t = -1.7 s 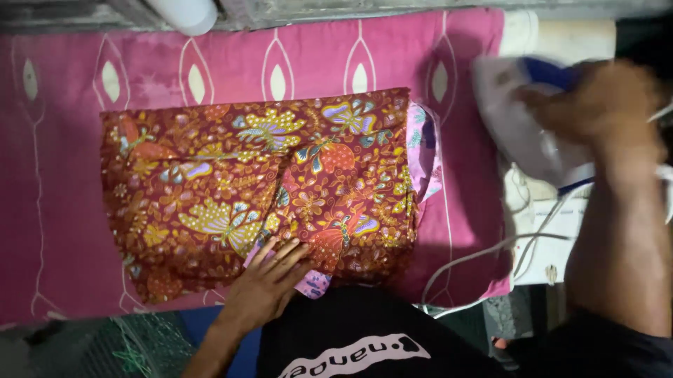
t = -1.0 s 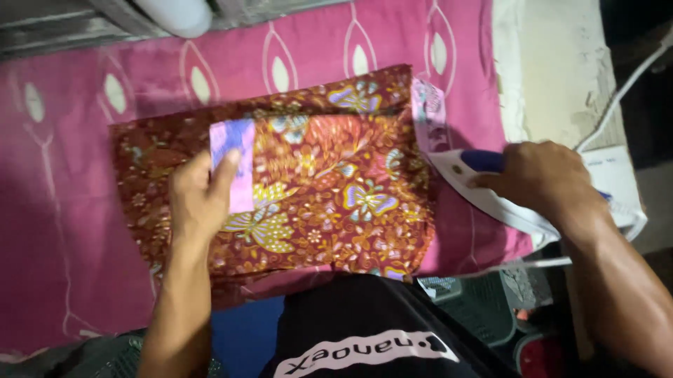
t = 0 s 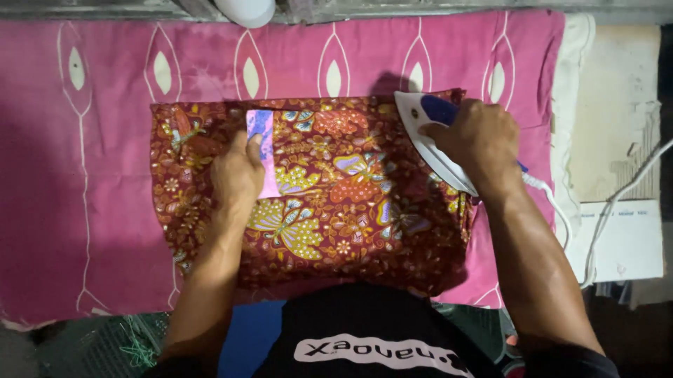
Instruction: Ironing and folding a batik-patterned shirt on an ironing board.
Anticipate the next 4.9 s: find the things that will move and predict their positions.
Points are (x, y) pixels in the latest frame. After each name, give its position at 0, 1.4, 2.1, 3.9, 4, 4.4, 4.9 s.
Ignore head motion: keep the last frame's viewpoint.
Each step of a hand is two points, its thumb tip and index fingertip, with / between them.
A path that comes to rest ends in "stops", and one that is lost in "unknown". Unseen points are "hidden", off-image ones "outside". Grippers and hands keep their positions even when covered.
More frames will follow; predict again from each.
maroon batik shirt with pink trim: (316, 191) (333, 188) (338, 184) stops
white and blue electric iron: (447, 142) (657, 86) (651, 67) (651, 67) (651, 67) (494, 82) (316, 99)
left hand: (257, 139)/(254, 149) (288, 139)/(251, 124) (278, 127)/(267, 129) (338, 157)/(315, 114) (340, 160)/(315, 114) (309, 153)/(302, 115) (303, 163)/(291, 110)
right hand: (423, 132)/(460, 125) outside (475, 124)/(500, 87) (630, 112)/outside (639, 121)/(672, 122) unknown

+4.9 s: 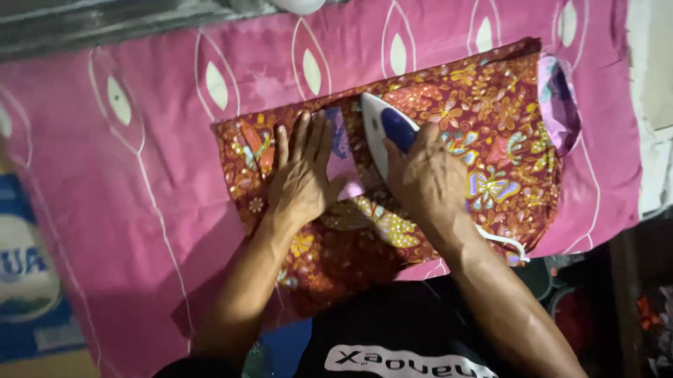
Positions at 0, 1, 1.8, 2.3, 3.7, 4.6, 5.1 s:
white and blue electric iron: (405, 147) (434, 150) (509, 90) (435, 221) (616, 221) hidden hidden
left hand: (353, 179)/(330, 124) (329, 170)/(294, 121) (327, 165)/(301, 117) (311, 168)/(286, 127) (491, 235)/(475, 190) (391, 289)/(391, 247) (375, 297)/(373, 270)
right hand: (388, 145)/(431, 141) (488, 111)/(498, 119) (531, 58)/(555, 70) (414, 226)/(434, 198) (577, 210)/(612, 213) unknown

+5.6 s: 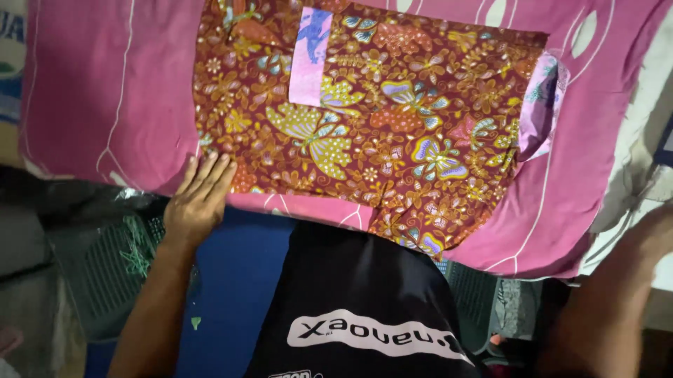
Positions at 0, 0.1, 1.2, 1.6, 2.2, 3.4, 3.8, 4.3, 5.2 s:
maroon batik shirt with pink trim: (368, 116) (368, 116) (352, 102) (352, 87) (364, 93) (356, 82) (357, 83) (369, 90) (379, 82)
left hand: (222, 184)/(235, 164) (223, 186)/(232, 166) (201, 84)/(199, 79) (208, 76)/(200, 75) (216, 75)/(204, 70) (222, 72)/(201, 74) (223, 75)/(206, 72) (300, 140)/(295, 98) (293, 147)/(286, 99)

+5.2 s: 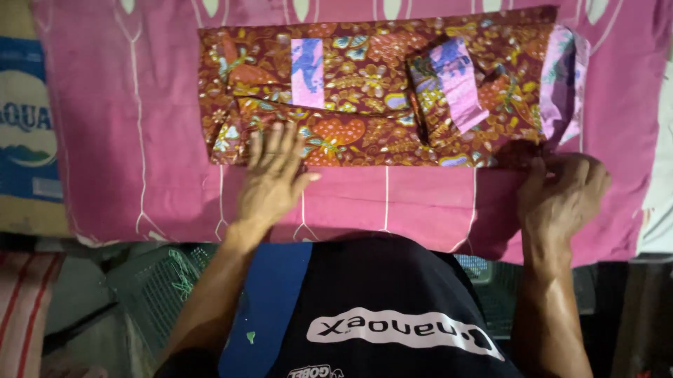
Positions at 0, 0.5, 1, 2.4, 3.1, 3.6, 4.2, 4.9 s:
maroon batik shirt with pink trim: (384, 94) (361, 94) stops
white and blue electric iron: outside outside outside (426, 142) (320, 163) (241, 149) (337, 154) (439, 160)
left hand: (317, 179)/(301, 136) (320, 158)/(285, 121) (371, 194)/(368, 151) (293, 157)/(286, 118) (233, 165)/(205, 114) (177, 157)/(152, 130) (253, 153)/(244, 110) (250, 147)/(242, 106)
right hand: (536, 162)/(547, 159) (480, 178)/(491, 154) (628, 165)/(645, 162) (408, 168)/(448, 144) (289, 177)/(333, 165) (202, 159)/(246, 147) (307, 157)/(353, 159) (413, 169)/(453, 155)

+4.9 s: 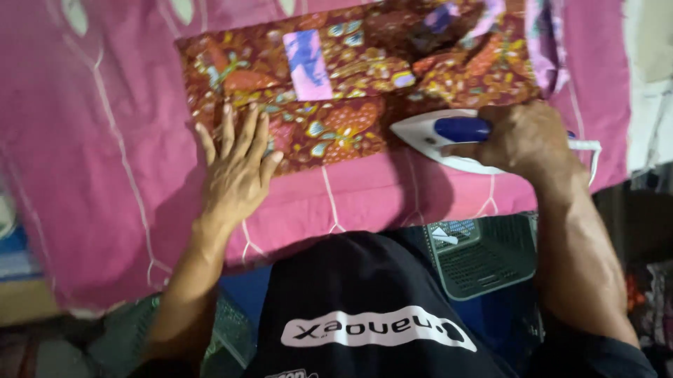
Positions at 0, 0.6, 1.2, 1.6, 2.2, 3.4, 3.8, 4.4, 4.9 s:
maroon batik shirt with pink trim: (368, 84) (368, 84) (368, 84) (371, 85) (411, 73) (368, 76) (373, 72) (376, 73) (365, 76)
white and blue electric iron: (468, 139) (384, 155) outside outside outside stops
left hand: (280, 156)/(264, 114) (270, 179)/(262, 132) (324, 117)/(322, 93) (482, 42)/outside (480, 26)/(504, 23) (328, 114)/(305, 121) (329, 135)/(312, 142) (319, 136)/(310, 137) (304, 138)/(294, 136)
right hand: (449, 151)/(485, 131) (383, 170)/(407, 166) (664, 178)/outside outside outside (528, 115)/(528, 98) (525, 116)/(515, 105) (530, 119)/(513, 106) (528, 130)/(510, 111)

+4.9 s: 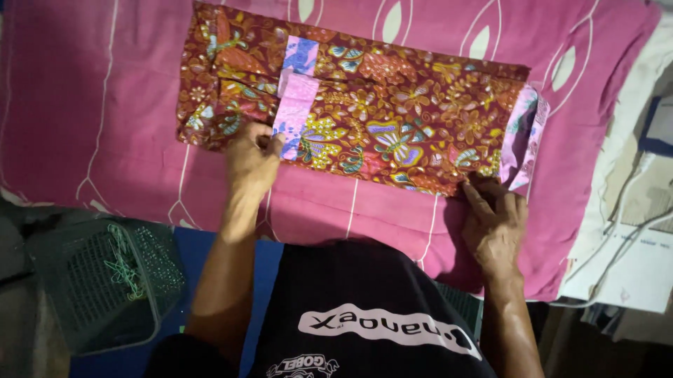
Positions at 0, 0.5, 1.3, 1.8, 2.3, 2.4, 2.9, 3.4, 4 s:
white and blue electric iron: (659, 128) (659, 128) (659, 128) (521, 141) (411, 152) (410, 143) (404, 133) (381, 157) (412, 142)
left hand: (278, 139)/(270, 135) (355, 128)/(333, 76) (334, 78)/(325, 77) (328, 83)/(327, 82) (315, 107)/(309, 67) (314, 107)/(308, 65) (309, 107)/(303, 64) (267, 76)/(284, 41) (269, 84)/(284, 44)
right hand: (473, 207)/(462, 184) (385, 182)/(401, 131) outside unknown

